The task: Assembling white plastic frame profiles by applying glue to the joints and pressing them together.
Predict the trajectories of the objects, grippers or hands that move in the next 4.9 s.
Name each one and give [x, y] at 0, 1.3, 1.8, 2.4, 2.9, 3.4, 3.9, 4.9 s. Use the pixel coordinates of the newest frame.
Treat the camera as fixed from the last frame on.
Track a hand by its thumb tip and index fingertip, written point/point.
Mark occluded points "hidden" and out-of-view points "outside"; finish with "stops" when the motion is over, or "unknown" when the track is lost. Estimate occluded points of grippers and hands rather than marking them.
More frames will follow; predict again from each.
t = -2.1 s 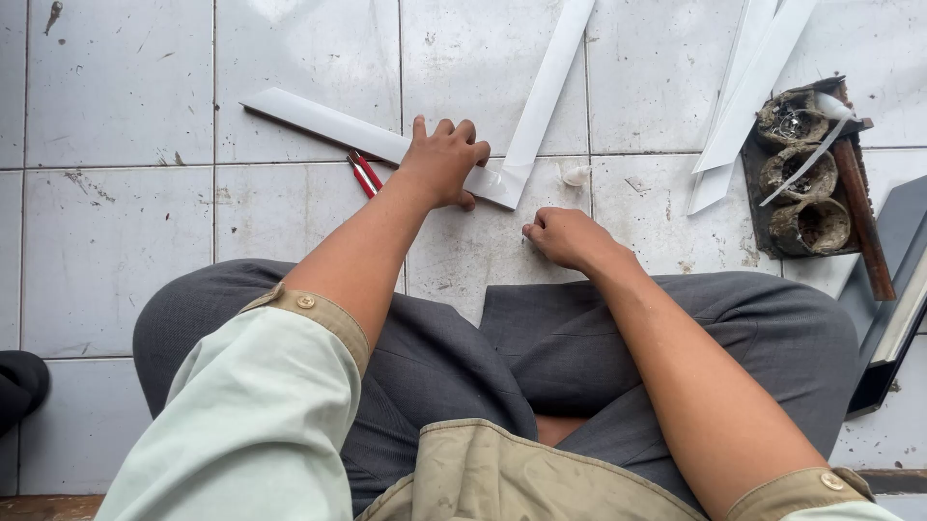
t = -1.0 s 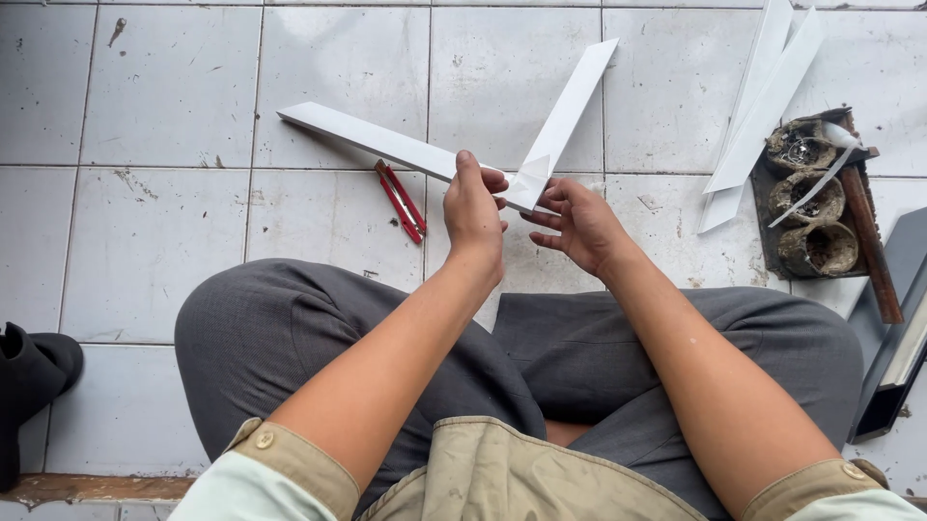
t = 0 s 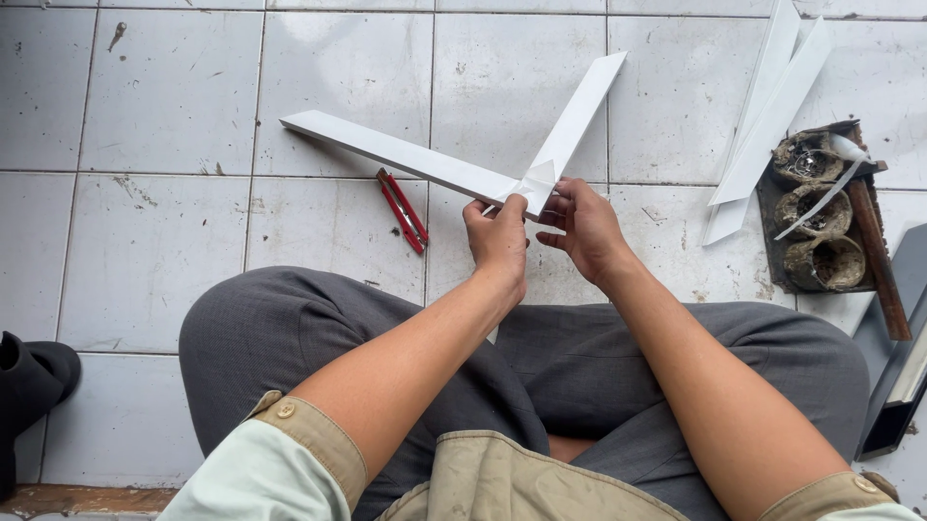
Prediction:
L-shaped white plastic frame section: [530, 197] [546, 165] [537, 168] [549, 170] [556, 166] [537, 175] [535, 192] [544, 204]
left hand: [526, 208]/[494, 201] [533, 124]/[527, 97] [528, 123]/[511, 85] [522, 135]/[507, 106] [530, 189]/[582, 116] [540, 188]/[543, 137] [528, 188]/[539, 147] [528, 198]/[560, 172]
right hand: [560, 186]/[542, 182] [571, 164]/[574, 151] [560, 181]/[570, 164] [554, 187]/[575, 178] [559, 183]/[583, 175] [541, 199]/[564, 180] [648, 196]/[652, 157] [590, 220]/[582, 213]

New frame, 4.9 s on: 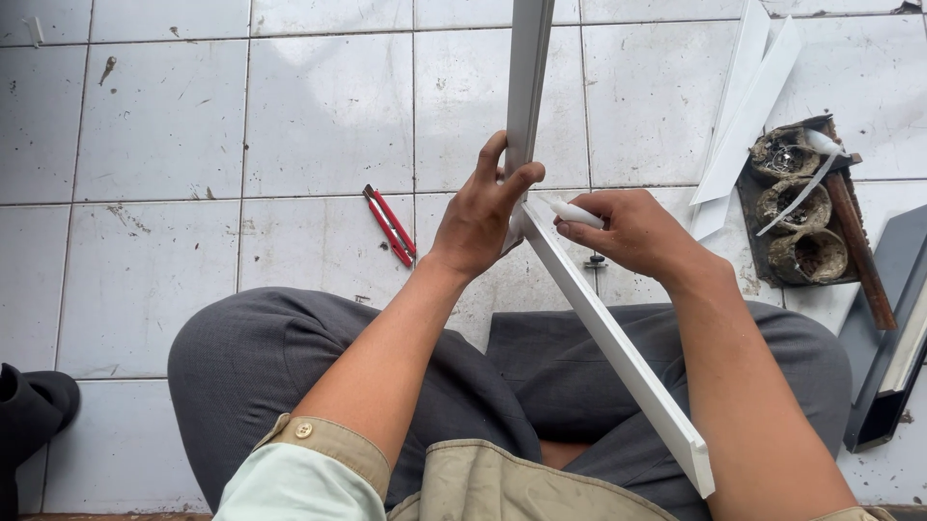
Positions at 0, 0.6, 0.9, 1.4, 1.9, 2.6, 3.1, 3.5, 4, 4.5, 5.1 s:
L-shaped white plastic frame section: [524, 211] [528, 214] [528, 215] [528, 215] [526, 215] [519, 204] [506, 187] [536, 183] [533, 188] [533, 193] [531, 197]
small white glue bottle: [578, 214] [575, 213] [575, 212] [575, 212] [574, 211] [565, 208] [562, 208] [559, 209] hidden hidden hidden
left hand: [509, 207]/[536, 180] [509, 202]/[542, 181] [510, 202]/[545, 180] [510, 202]/[546, 182] [509, 198]/[541, 181] [524, 215]/[526, 163] [522, 203]/[494, 133] [531, 192]/[491, 99] [515, 145]/[451, 107] [518, 152]/[459, 112] [518, 161]/[457, 113]
right hand: [569, 225]/[562, 219] [564, 224]/[561, 219] [563, 224]/[565, 221] [563, 221]/[565, 226] [563, 220]/[564, 223] [563, 216]/[556, 199] [516, 227]/[534, 161] [582, 164]/[577, 148] [584, 168]/[572, 150] [559, 174]/[566, 152] [562, 172]/[558, 163]

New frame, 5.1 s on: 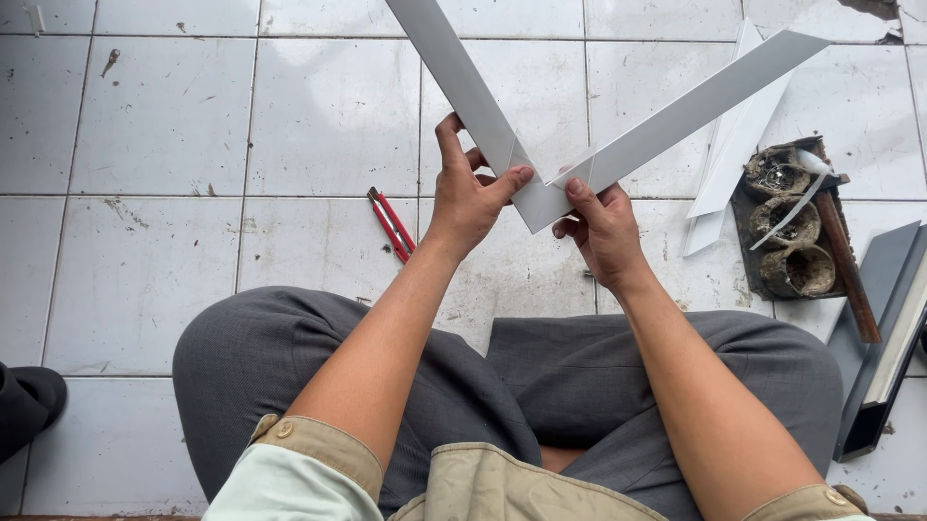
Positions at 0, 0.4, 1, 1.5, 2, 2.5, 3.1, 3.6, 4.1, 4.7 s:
L-shaped white plastic frame section: [539, 204] [540, 204] [534, 200] [534, 198] [562, 184] [532, 169] [508, 200] [515, 209] stops
small white glue bottle: hidden hidden hidden hidden hidden hidden [579, 197] [560, 221] stops
left hand: [529, 168]/[470, 119] [532, 166]/[471, 118] [523, 161]/[465, 111] [520, 152]/[464, 111] [574, 179]/[560, 131] [537, 164]/[517, 136] [405, 158]/[397, 170] [411, 165]/[397, 183] stops
right hand: [570, 180]/[564, 172] [572, 178]/[566, 170] [567, 174]/[565, 158] [565, 173]/[566, 159] [567, 181]/[581, 192] [539, 202]/[553, 157] [568, 200]/[577, 198] [554, 234]/[551, 224] [547, 233]/[546, 224] [546, 229]/[551, 224]

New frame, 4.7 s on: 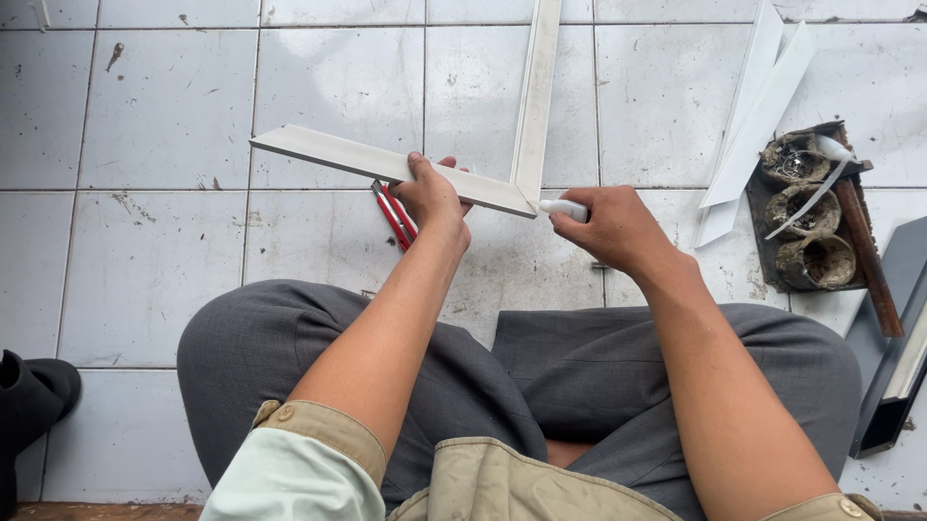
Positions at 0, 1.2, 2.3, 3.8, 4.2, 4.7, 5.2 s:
L-shaped white plastic frame section: [523, 200] [525, 195] [532, 195] [549, 193] [535, 218] stops
small white glue bottle: [566, 210] [593, 192] [610, 200] stops
left hand: [412, 156]/[400, 173] [411, 157]/[400, 176] [414, 161]/[408, 181] [437, 106]/[446, 112] [423, 121]/[441, 126] [426, 120]/[434, 137] [426, 121]/[432, 139]
right hand: [551, 219]/[557, 215] [583, 202]/[585, 191] [533, 190]/[563, 180] [662, 145]/[651, 111] [631, 142]/[589, 125] [615, 145]/[576, 139] [612, 146]/[574, 141]

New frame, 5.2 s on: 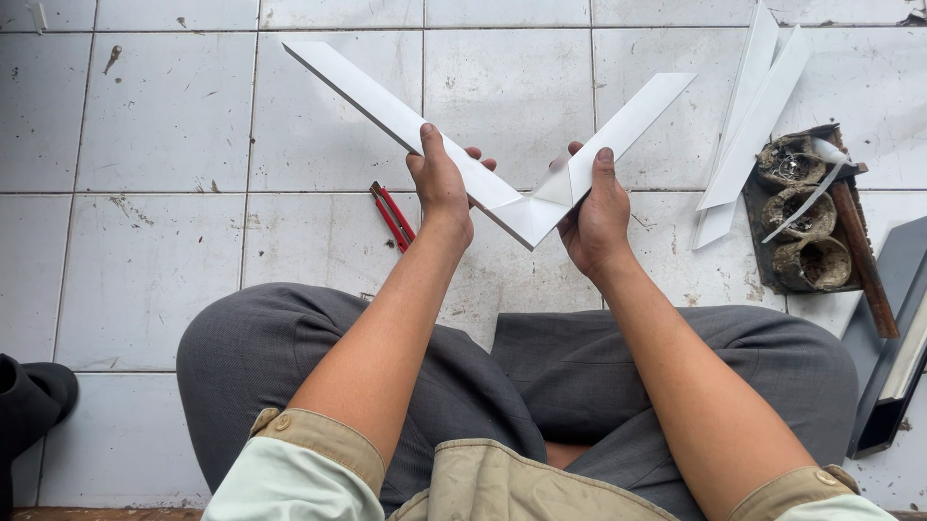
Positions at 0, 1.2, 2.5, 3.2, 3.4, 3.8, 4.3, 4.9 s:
L-shaped white plastic frame section: [533, 221] [528, 225] [525, 222] [512, 197] [514, 193] [504, 185] [510, 195] [508, 184]
left hand: [426, 125]/[432, 143] [409, 124]/[438, 131] [407, 134]/[428, 138] [373, 149]/[391, 150] [372, 151]/[390, 150] [364, 163]/[381, 161] stops
right hand: [611, 150]/[573, 144] [624, 147]/[582, 133] [610, 155]/[566, 147] [568, 210]/[552, 160] [547, 218]/[533, 160] [557, 215]/[535, 166] [522, 226]/[505, 170] [572, 174]/[535, 218]

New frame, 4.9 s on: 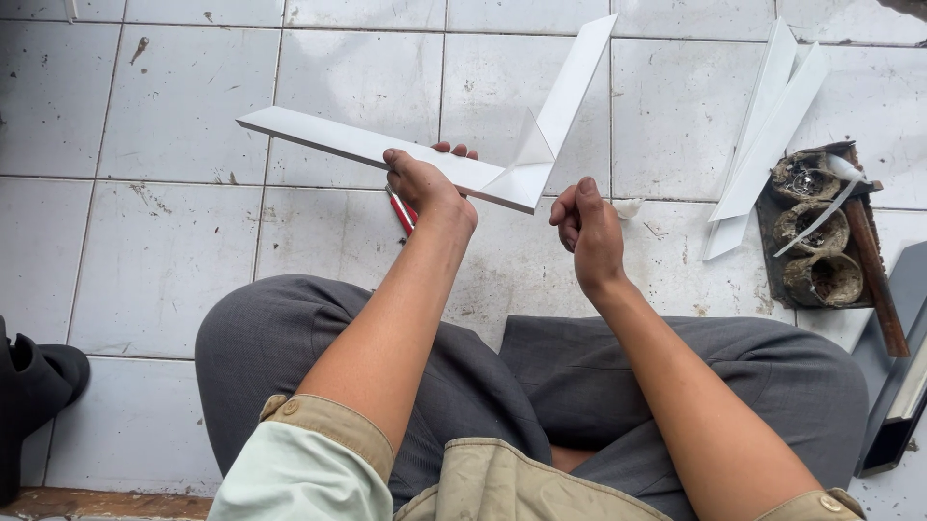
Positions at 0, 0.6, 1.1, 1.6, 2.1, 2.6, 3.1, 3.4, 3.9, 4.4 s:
L-shaped white plastic frame section: [524, 187] [532, 201] [536, 199] [545, 190] stops
white mitered plastic profile strip: [771, 133] [771, 133] [771, 133] [771, 133] [771, 133] [771, 133] [843, 109] [808, 121] [815, 140] outside
left hand: [388, 154]/[399, 157] [481, 147]/[477, 172] [480, 156]/[464, 173] [467, 142]/[501, 173] [460, 128]/[504, 135] [609, 217]/[603, 224] [616, 242]/[600, 237] [597, 239]/[583, 240] [603, 236]/[586, 230] [597, 238]/[582, 230]
right hand: [589, 179]/[550, 221] [574, 188]/[543, 195] [594, 186]/[582, 198] [574, 184]/[557, 202] [547, 223]/[541, 186] [850, 132]/[832, 135] [741, 184]/[790, 182] [737, 205]/[790, 199] [701, 226]/[738, 214] [697, 217]/[735, 229]

